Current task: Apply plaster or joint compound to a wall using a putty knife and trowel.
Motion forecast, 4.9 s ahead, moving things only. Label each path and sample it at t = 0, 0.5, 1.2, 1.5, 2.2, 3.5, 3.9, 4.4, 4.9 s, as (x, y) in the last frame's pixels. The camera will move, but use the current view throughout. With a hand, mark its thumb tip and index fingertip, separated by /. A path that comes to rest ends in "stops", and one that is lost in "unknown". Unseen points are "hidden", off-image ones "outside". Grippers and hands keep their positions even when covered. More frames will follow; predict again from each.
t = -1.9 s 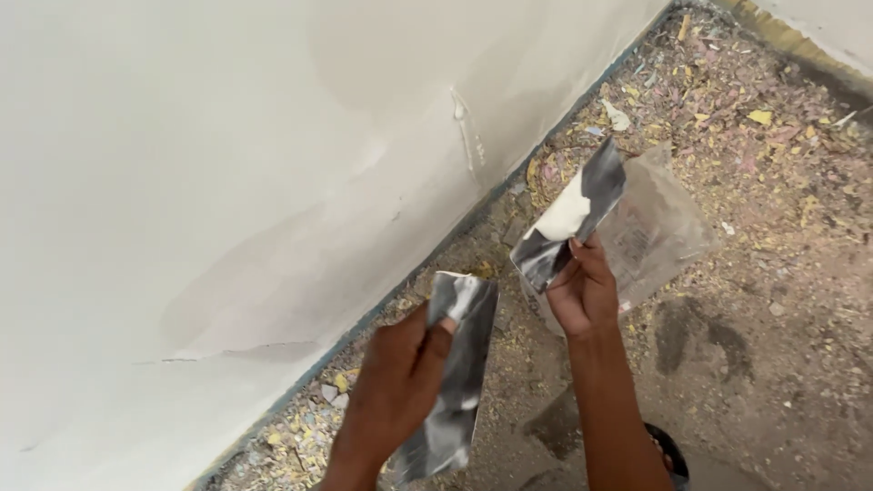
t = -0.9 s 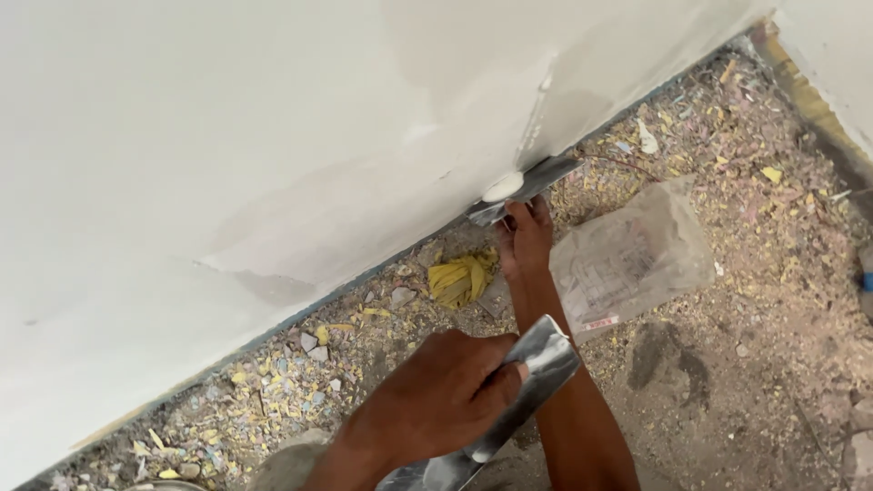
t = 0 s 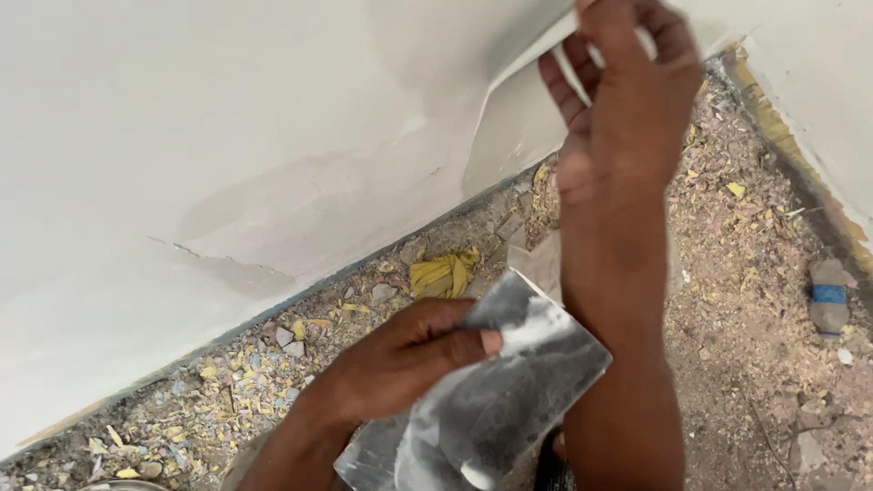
wide steel putty blade with curved smears: (477, 402) (440, 326) (372, 320) (368, 314) (384, 307) (371, 284) (363, 283) (366, 285) (355, 292)
rectangular steel putty scraper: (552, 38) (676, 185) (499, 217) (485, 184) (542, 73) (487, 234) (531, 155) (559, 82) outside
left hand: (496, 343)/(486, 363) (415, 262)/(419, 278) (343, 245)/(351, 231) (335, 246)/(346, 231) (354, 246)/(364, 233) (348, 222)/(359, 217) (325, 239)/(333, 219) (329, 239)/(337, 221) (320, 234)/(333, 224)
right hand: (592, 5)/outside (655, 244)/(671, 180) (480, 245)/(498, 213) (470, 198)/(483, 178) (504, 99)/(524, 78) (511, 249)/(516, 214) (517, 172)/(530, 149) (520, 103)/(540, 84) outside

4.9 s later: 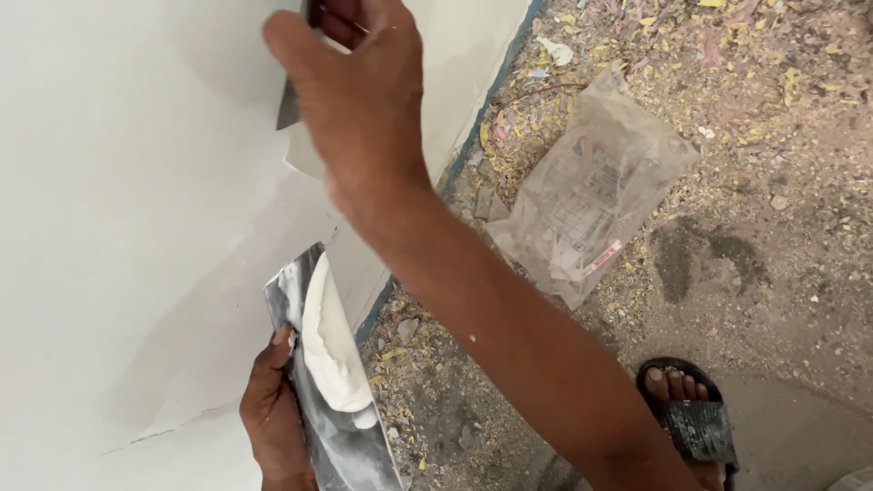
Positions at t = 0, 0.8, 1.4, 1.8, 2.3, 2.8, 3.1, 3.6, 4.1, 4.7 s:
wide steel putty blade with curved smears: (333, 379) (416, 359) (337, 313) (395, 303) (475, 435) (512, 474) (497, 477) (478, 485) outside (408, 367)
rectangular steel putty scraper: (300, 55) (456, 331) (553, 229) (467, 249) (540, 212) (494, 228) (472, 220) (423, 187) (276, 110) (531, 160)
left hand: (273, 348)/(291, 327) (347, 323)/(370, 311) (301, 344)/(313, 313) (386, 328)/(394, 313) (464, 394)/(472, 400) (511, 447)/(511, 444) (501, 446)/(504, 441) (480, 456)/(485, 451) (405, 450)/(435, 461) (344, 314)/(377, 302)
right hand: (283, 36)/(300, 9) (485, 320)/(471, 299) (547, 282)/(553, 226) (475, 285)/(465, 247) (549, 244)/(543, 210) (506, 250)/(506, 235) (479, 238)/(479, 213) (412, 205)/(429, 176) (246, 95)/(306, 66) (546, 239)/(559, 136)

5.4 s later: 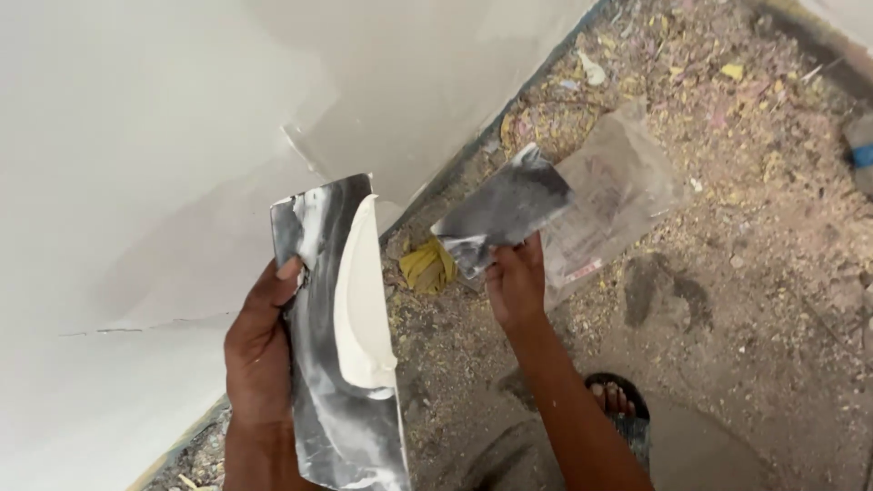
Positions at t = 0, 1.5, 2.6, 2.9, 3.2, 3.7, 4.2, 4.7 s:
wide steel putty blade with curved smears: (341, 338) (308, 324) (366, 312) (363, 237) (374, 226) (469, 344) (591, 394) (586, 400)
rectangular steel putty scraper: (502, 211) (361, 54) (436, 290) (588, 195) (480, 239) (615, 153) (503, 225) (481, 204)
left hand: (285, 272)/(313, 246) (282, 277)/(322, 271) (318, 248)/(343, 242) (328, 260)/(338, 241) (362, 256)/(377, 246) (477, 310)/(493, 312) (583, 384)/(590, 386) (584, 395)/(587, 389)
right hand: (490, 253)/(495, 225) (324, 78)/(387, 28) (448, 308)/(439, 298) (568, 245)/(595, 197) (495, 270)/(495, 234) (605, 199)/(607, 170) (507, 251)/(508, 228) (473, 226)/(480, 200)

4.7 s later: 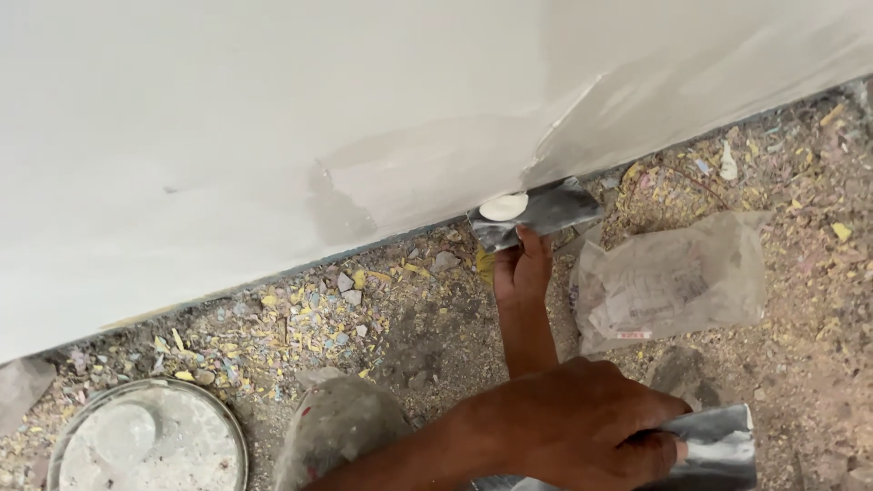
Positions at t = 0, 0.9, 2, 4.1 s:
wide steel putty blade with curved smears: (662, 461) outside (511, 301) (432, 244)
rectangular steel putty scraper: (536, 214) (650, 59) (557, 349) (658, 125)
left hand: (674, 458)/(655, 448) outside (512, 222)/(499, 218) (458, 267)/(472, 282)
right hand: (520, 231)/(534, 209) (626, 58)/(640, 66) (571, 345)/(580, 314) (627, 189)/(614, 187)

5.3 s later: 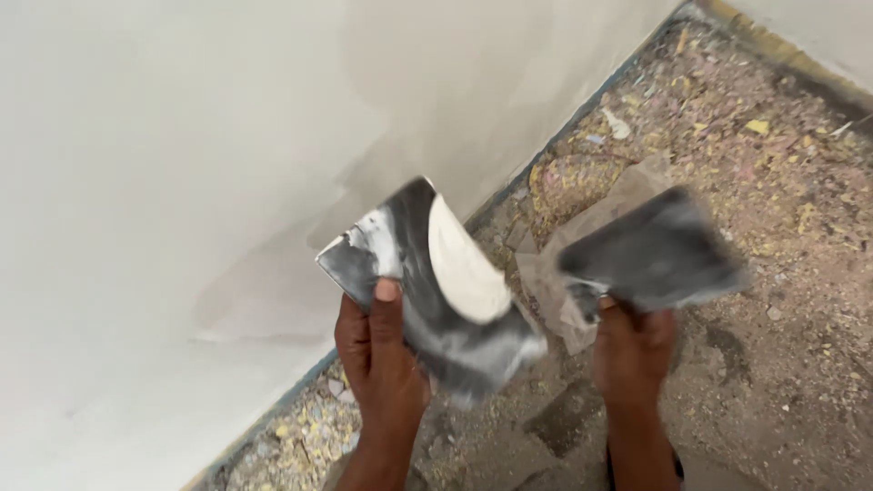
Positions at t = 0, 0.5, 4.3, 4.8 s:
wide steel putty blade with curved smears: (430, 291) (473, 269) (563, 332) (718, 353)
rectangular steel putty scraper: (648, 256) (541, 244) (675, 306) (514, 268)
left hand: (387, 286)/(405, 258) (465, 299)/(471, 296) (508, 262)/(530, 254) (691, 315)/(727, 325)
right hand: (605, 307)/(613, 275) (540, 285)/(538, 251) (661, 457)/(669, 390) (512, 292)/(519, 256)

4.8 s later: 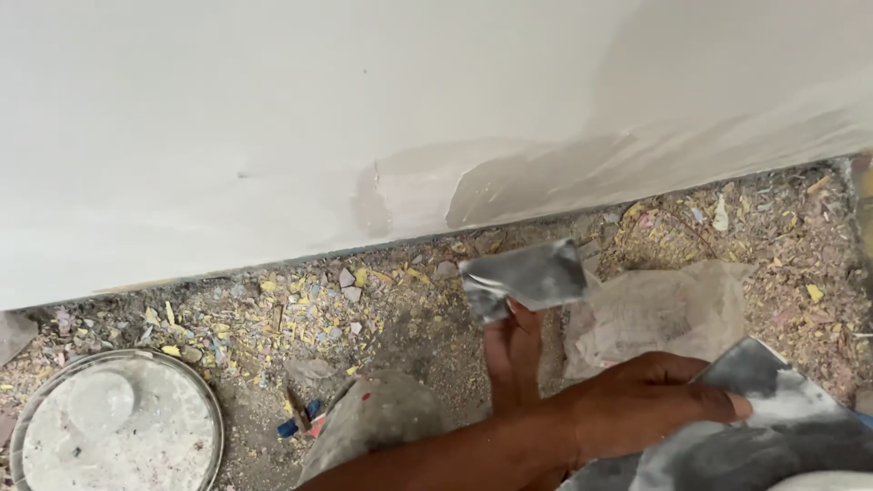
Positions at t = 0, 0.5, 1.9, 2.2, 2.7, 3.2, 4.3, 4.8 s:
wide steel putty blade with curved smears: (730, 443) (704, 454) (755, 481) (633, 413) (557, 372) (619, 391) (575, 309) (414, 250)
rectangular steel putty scraper: (524, 280) (489, 247) (616, 274) (752, 339) (674, 424) (654, 433) (704, 388) (638, 256)
left hand: (744, 407)/(732, 423) (692, 399)/(697, 418) outside/(743, 458) (625, 322)/(629, 326) (558, 300)/(550, 305) (613, 332)/(619, 331) (556, 287)/(548, 270) (344, 233)/(360, 198)
right hand: (514, 299)/(530, 271) (465, 250)/(489, 237) (619, 318)/(628, 278) (700, 365)/(719, 336) (644, 442)/(691, 425) (633, 441)/(643, 426) (691, 416)/(703, 381) (626, 284)/(628, 253)

